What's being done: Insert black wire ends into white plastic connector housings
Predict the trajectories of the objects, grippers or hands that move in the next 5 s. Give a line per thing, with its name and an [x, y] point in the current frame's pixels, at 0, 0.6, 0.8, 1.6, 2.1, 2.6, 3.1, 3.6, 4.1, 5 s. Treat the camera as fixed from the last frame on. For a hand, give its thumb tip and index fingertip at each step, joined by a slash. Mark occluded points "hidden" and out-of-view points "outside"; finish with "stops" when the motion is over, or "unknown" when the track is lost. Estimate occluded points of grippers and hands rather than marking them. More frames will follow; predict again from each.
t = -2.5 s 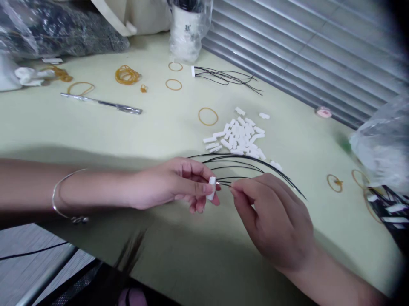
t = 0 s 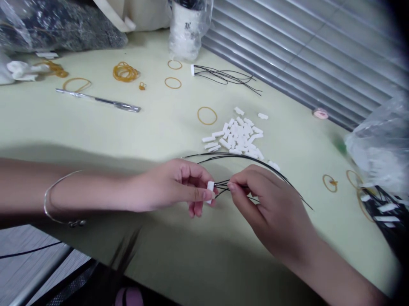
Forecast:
white connector housing: [210, 191] [207, 181] [205, 172] [210, 191] [209, 191] [210, 191] [207, 200] [207, 198] [210, 210] [208, 190]
thin black wire: hidden [258, 183] [252, 184] [255, 194] [254, 200] [254, 196] [256, 207] [254, 204] hidden hidden
thin black wire: hidden hidden hidden hidden hidden hidden hidden hidden [254, 167] [266, 192]
left hand: [218, 197]/[217, 201] [215, 185]/[214, 188] [214, 172]/[211, 176] [216, 197]/[213, 197] [217, 197]/[212, 197] [216, 199]/[212, 198] [213, 208]/[206, 208] [215, 207]/[209, 208] [216, 219]/[209, 219] [220, 197]/[213, 199]
right hand: [233, 187]/[234, 195] [238, 191]/[236, 184] [237, 196]/[232, 196] [233, 188]/[234, 193] [237, 195]/[237, 201] [232, 192]/[232, 199] [225, 198]/[225, 206] [226, 197]/[227, 204] [212, 163]/[212, 166] [231, 190]/[230, 194]

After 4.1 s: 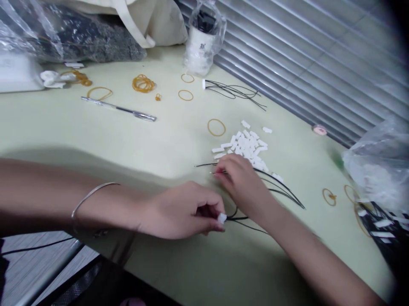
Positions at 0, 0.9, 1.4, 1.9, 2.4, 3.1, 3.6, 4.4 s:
white connector housing: [222, 218] [221, 200] [221, 202] [217, 203] [219, 222] [223, 194] stops
thin black wire: [262, 179] [274, 204] [299, 191] [283, 187] hidden hidden hidden hidden
thin black wire: hidden hidden hidden hidden [262, 177] [264, 205] [264, 205] [261, 197]
left hand: [228, 227]/[220, 226] [233, 206]/[225, 208] [232, 208]/[226, 209] [231, 207]/[223, 211] [221, 231]/[217, 233] [230, 197]/[232, 205] [230, 197]/[232, 206] [230, 198]/[228, 203]
right hand: [222, 173]/[221, 176] [241, 200]/[239, 203] [244, 204]/[237, 202] [232, 207]/[227, 208] [230, 173]/[228, 173] [246, 205]/[243, 207] [248, 205]/[246, 208] [239, 203]/[234, 206]

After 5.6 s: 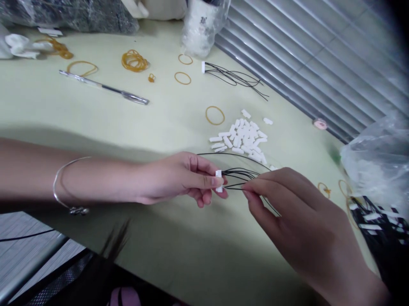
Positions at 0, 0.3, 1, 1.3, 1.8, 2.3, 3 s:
white connector housing: [219, 181] [219, 182] [218, 182] [217, 183] [219, 208] [218, 180] [219, 182]
thin black wire: [265, 189] [270, 185] [274, 182] [269, 181] hidden hidden hidden
thin black wire: [243, 156] [243, 156] [243, 156] [243, 156] [243, 154] [266, 193] [268, 198]
left hand: [228, 181]/[227, 189] [229, 183]/[226, 190] [227, 186]/[225, 193] [228, 189]/[225, 195] [225, 216]/[220, 222] [226, 181]/[228, 188] [228, 183]/[226, 191]
right hand: [251, 196]/[247, 197] [254, 200]/[250, 202] [240, 200]/[237, 202] [237, 196]/[235, 197] [221, 150]/[219, 152] [262, 198]/[256, 196] [261, 203]/[257, 202]

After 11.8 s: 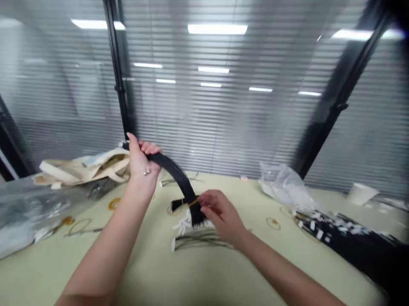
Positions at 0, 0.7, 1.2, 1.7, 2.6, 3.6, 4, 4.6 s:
thick bundle of black wires: [169, 166] [181, 176] [186, 185] [187, 185] [189, 188] [190, 186] [189, 185] [193, 188]
yellow rubber band: [194, 202] [204, 203] [204, 209] [206, 207] [208, 213] [207, 220] [211, 225] [219, 224]
yellow rubber band: hidden [156, 169] [160, 175] [161, 177] [163, 179] [166, 173] [169, 170] [170, 171]
left hand: [125, 135]/[141, 150] [190, 166]/[186, 176] [192, 173]/[185, 182] [192, 173]/[185, 182] [195, 179]/[189, 187] [199, 180]/[192, 187] [199, 177]/[191, 184] [199, 172]/[195, 184]
right hand: [198, 212]/[198, 201] [209, 200]/[206, 200] [212, 206]/[207, 208] [212, 207]/[207, 208] [214, 211]/[210, 213] [214, 219]/[211, 225] [221, 225]/[220, 232] [225, 234]/[229, 232]

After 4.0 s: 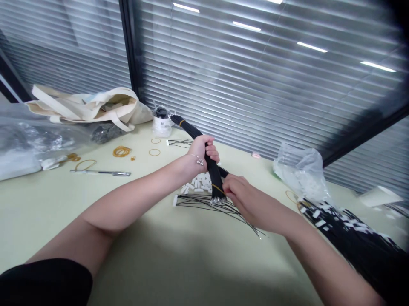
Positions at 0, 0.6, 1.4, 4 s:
thick bundle of black wires: [204, 144] [207, 149] [187, 133] [211, 232]
yellow rubber band: [218, 189] [228, 190] [238, 231] [275, 226]
yellow rubber band: [181, 122] [183, 124] [158, 119] hidden
left hand: [216, 138]/[206, 144] [217, 133]/[210, 145] [191, 120]/[188, 129] [173, 230]/[170, 241]
right hand: [232, 193]/[229, 199] [237, 203]/[241, 201] [239, 226]/[244, 236] [198, 241]/[203, 226]

